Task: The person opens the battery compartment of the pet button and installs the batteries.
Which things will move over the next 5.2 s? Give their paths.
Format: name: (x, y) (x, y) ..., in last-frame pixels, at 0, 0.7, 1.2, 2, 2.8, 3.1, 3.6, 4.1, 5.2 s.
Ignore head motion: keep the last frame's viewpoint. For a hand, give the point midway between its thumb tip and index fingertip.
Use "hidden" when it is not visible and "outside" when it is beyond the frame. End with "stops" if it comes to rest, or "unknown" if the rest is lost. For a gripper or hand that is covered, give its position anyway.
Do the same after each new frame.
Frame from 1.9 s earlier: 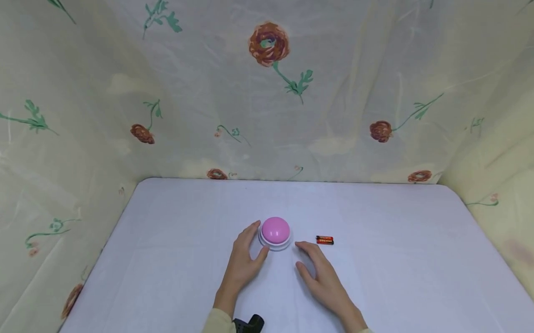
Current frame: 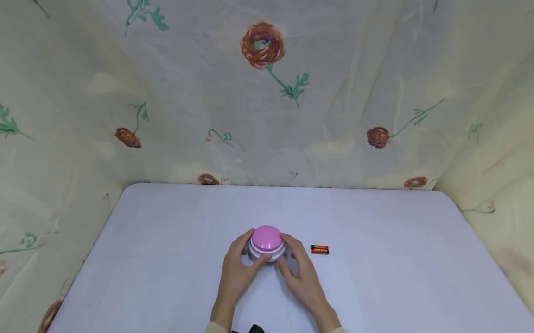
pink and white pet button: (266, 242) (268, 247) (270, 247) (273, 255) stops
left hand: (273, 236) (272, 238) (276, 241) (278, 241) (276, 240) (278, 240) (285, 252) stops
right hand: (288, 241) (291, 245) (293, 244) (294, 244) (293, 242) (294, 242) (295, 242) (293, 244) (288, 256)

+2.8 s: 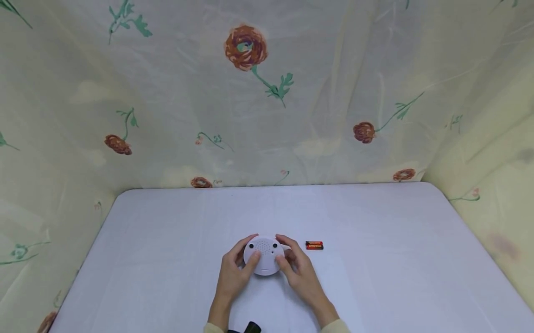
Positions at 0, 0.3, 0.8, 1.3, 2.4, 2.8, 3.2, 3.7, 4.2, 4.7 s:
left hand: (270, 238) (272, 238) (278, 249) (281, 248) stops
right hand: (286, 239) (287, 239) (288, 240) (287, 241) (282, 253) stops

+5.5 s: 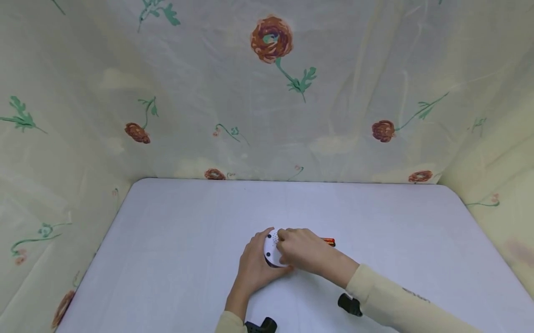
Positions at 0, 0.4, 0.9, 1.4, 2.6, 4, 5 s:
white battery cover: (276, 255) (276, 256) (275, 256) (277, 256) (284, 260) (295, 288) (299, 290)
right hand: (291, 247) (293, 248) (292, 250) (293, 250) (299, 261) (311, 285) (316, 260)

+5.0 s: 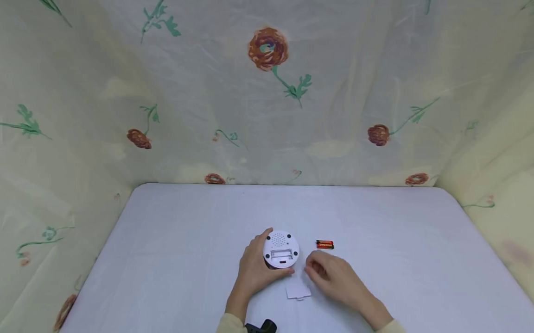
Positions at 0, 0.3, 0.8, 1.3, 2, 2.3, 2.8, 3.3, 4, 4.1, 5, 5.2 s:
red and black battery: (325, 247) (325, 247) (324, 247) (324, 246) (326, 245) (324, 243) (318, 246) (307, 247) (305, 247) (305, 247) (298, 250) (294, 251)
right hand: (314, 262) (331, 240) (333, 241) (334, 243) (335, 242) (333, 240) (327, 240) (318, 240) (316, 240) (315, 240) (308, 244) (304, 246)

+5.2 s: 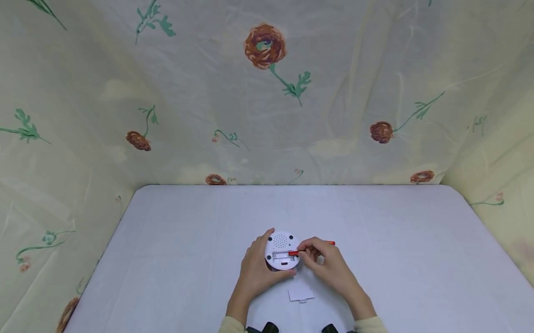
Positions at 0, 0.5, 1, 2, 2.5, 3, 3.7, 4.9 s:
red and black battery: (295, 253) (292, 253) (290, 253) (283, 255) stops

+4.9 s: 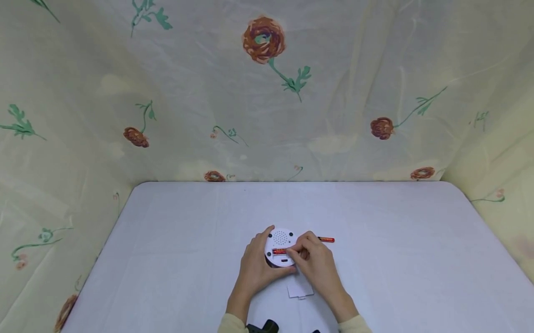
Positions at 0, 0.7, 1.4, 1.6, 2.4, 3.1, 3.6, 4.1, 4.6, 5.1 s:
red and black battery: (326, 240) (326, 240) (326, 240) (326, 240) (325, 240) (322, 237) (322, 235) (315, 239) (308, 241) (302, 242)
right hand: (299, 247) (324, 236) (329, 232) (329, 233) (327, 235) (329, 231) (326, 227) (320, 228) (314, 229) (309, 231)

